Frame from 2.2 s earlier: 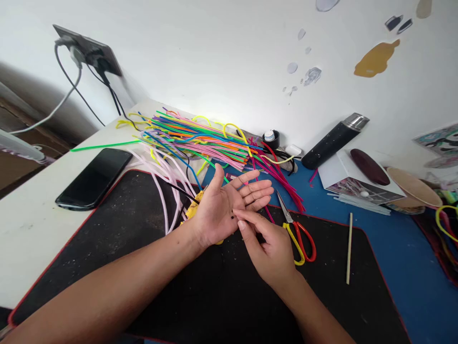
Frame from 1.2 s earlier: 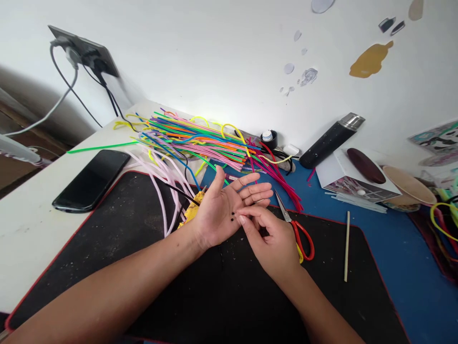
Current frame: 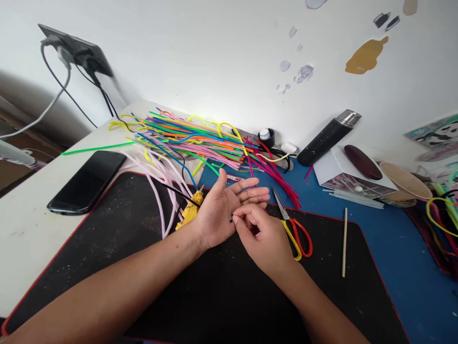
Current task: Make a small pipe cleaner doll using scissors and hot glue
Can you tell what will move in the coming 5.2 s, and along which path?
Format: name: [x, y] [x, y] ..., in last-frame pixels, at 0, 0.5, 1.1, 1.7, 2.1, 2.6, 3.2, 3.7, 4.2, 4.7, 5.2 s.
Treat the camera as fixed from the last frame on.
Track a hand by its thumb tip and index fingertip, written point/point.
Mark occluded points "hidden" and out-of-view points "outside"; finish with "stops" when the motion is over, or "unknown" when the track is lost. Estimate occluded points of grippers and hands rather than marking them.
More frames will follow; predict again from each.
tiny black bead: [233, 216] [255, 214] [266, 216] [265, 215] [268, 214] [269, 219] [268, 217] [273, 214] [275, 212] [278, 213] [283, 213]
left hand: [225, 166]/[256, 182] [225, 160]/[254, 178] [230, 160]/[261, 174] [261, 216]/[253, 214] [228, 239]/[227, 243] [224, 234]/[224, 237] [223, 235]/[223, 237] [224, 232]/[224, 236] [242, 223]/[239, 224] [247, 206]/[243, 204] [246, 201]/[244, 187]
right hand: [239, 217]/[235, 219] [259, 216]/[257, 219] [270, 219]/[267, 221] [269, 218]/[266, 220] [272, 218]/[270, 220] [272, 221]/[269, 222] [273, 221]/[269, 222] [277, 218]/[273, 219] [279, 216]/[275, 217] [282, 217]/[278, 219] [287, 217]/[282, 219]

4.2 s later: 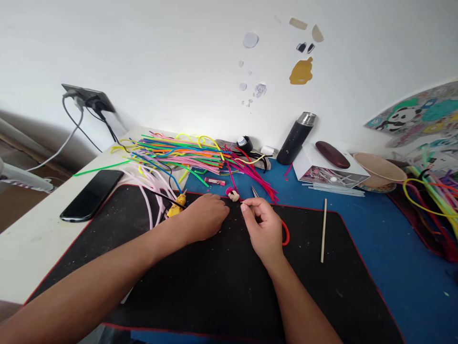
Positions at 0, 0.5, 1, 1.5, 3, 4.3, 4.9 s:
small pink and cream pipe cleaner doll: [233, 194] [233, 194] [233, 194] [235, 195] [214, 190] [217, 194] [217, 194]
tiny black bead: [241, 203] [242, 202] [245, 202] [246, 203] [223, 189] [224, 197] [227, 196]
left hand: [221, 219]/[219, 220] [224, 203]/[222, 202] [226, 199]/[223, 188] [236, 200]/[227, 190] [213, 199]/[218, 185] [214, 202]/[220, 188] [215, 203]/[219, 190]
right hand: [244, 205]/[242, 207] [246, 205]/[244, 207] [248, 204]/[246, 207] [249, 205]/[246, 208] [225, 189]/[224, 193] [228, 199]/[225, 201] [230, 197]/[227, 200]

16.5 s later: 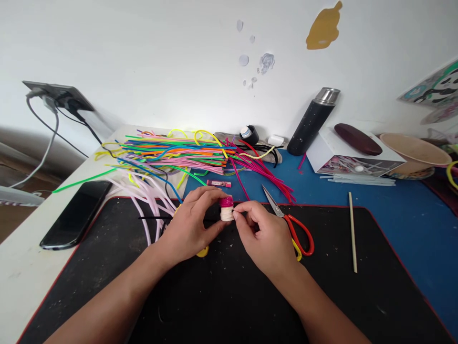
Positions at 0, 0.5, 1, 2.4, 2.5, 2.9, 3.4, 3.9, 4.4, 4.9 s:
small pink and cream pipe cleaner doll: [227, 209] [226, 209] [227, 209] [227, 209] [227, 209] [224, 205] [222, 205] [217, 197] [213, 194] [211, 193]
tiny black bead: [233, 211] [233, 211] [233, 210] [232, 211] [232, 211] [238, 206] [240, 205] [239, 205] [236, 207] [232, 215]
left hand: [224, 216]/[228, 199] [223, 216]/[227, 199] [223, 216]/[227, 199] [224, 217]/[227, 199] [224, 217]/[227, 199] [220, 211]/[225, 196] [220, 212]/[222, 198] [219, 206]/[217, 188] [218, 206]/[211, 186] [217, 204]/[210, 185]
right hand: [238, 214]/[235, 215] [239, 213]/[235, 215] [239, 213]/[235, 215] [238, 213]/[235, 215] [238, 213]/[235, 215] [243, 209]/[240, 213] [244, 206]/[242, 211] [243, 207]/[241, 211] [240, 210]/[238, 214] [237, 218]/[234, 219]

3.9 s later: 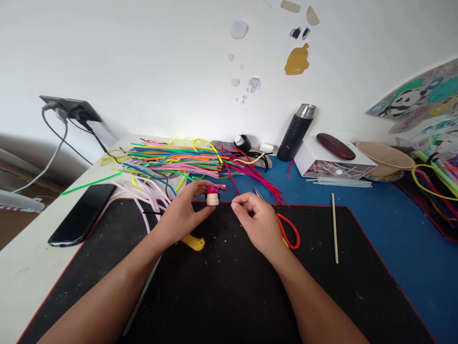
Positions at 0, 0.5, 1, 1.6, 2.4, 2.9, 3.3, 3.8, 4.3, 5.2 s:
small pink and cream pipe cleaner doll: [213, 196] [209, 193] [208, 192] [208, 194] [209, 206] [206, 206] [206, 206] [206, 206] hidden hidden
tiny black bead: [232, 202] [229, 205] [227, 214] [225, 211] [222, 210] [226, 207] [225, 207] [222, 211] stops
left hand: [214, 204]/[213, 188] [213, 203]/[208, 186] [212, 201]/[206, 185] [209, 203]/[207, 188] [214, 205]/[216, 204] [168, 188]/[170, 182] [210, 207]/[214, 204] [217, 211]/[222, 211] [217, 213]/[220, 215] [218, 215]/[220, 217]
right hand: [234, 203]/[234, 207] [233, 207]/[231, 212] [231, 217]/[229, 218] [226, 212]/[226, 216] [220, 209]/[225, 214] [224, 205]/[228, 210] [225, 205]/[228, 210] [221, 210]/[224, 216] stops

